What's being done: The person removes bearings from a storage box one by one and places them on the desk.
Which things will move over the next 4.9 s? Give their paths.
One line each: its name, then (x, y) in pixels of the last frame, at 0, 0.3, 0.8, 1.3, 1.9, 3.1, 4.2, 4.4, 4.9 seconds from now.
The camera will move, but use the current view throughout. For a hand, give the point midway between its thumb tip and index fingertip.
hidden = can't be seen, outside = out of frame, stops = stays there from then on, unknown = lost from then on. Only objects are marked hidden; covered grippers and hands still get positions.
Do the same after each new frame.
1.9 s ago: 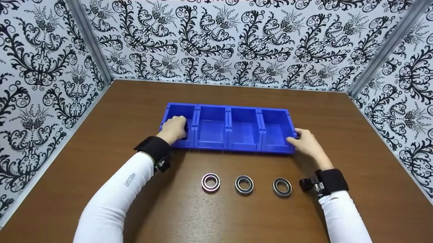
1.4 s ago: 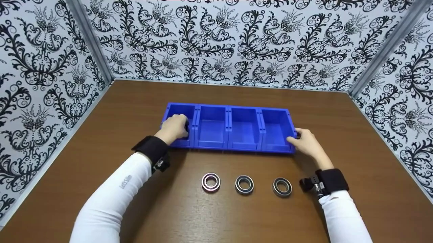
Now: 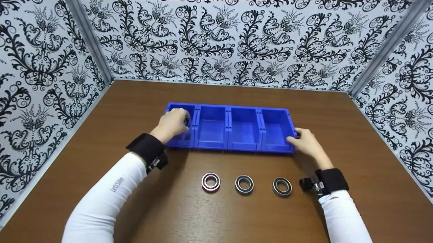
dark metal ball bearing: (185, 122) (184, 121) (183, 121) (180, 124) (177, 129) (173, 144) (171, 161) (170, 165) (169, 171)
left hand: (189, 125) (189, 125) (188, 125) (186, 127) (183, 133) (180, 147) (179, 164) (179, 168) (177, 173)

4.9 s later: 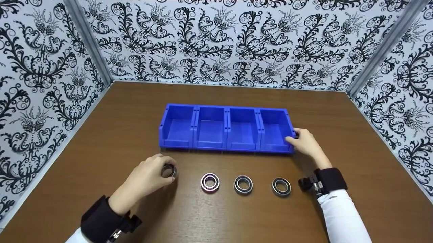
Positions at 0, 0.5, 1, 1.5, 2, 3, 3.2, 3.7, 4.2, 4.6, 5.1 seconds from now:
dark metal ball bearing: (168, 171) (167, 175) (166, 178) (166, 179) stops
left hand: (176, 174) (175, 178) (175, 181) stops

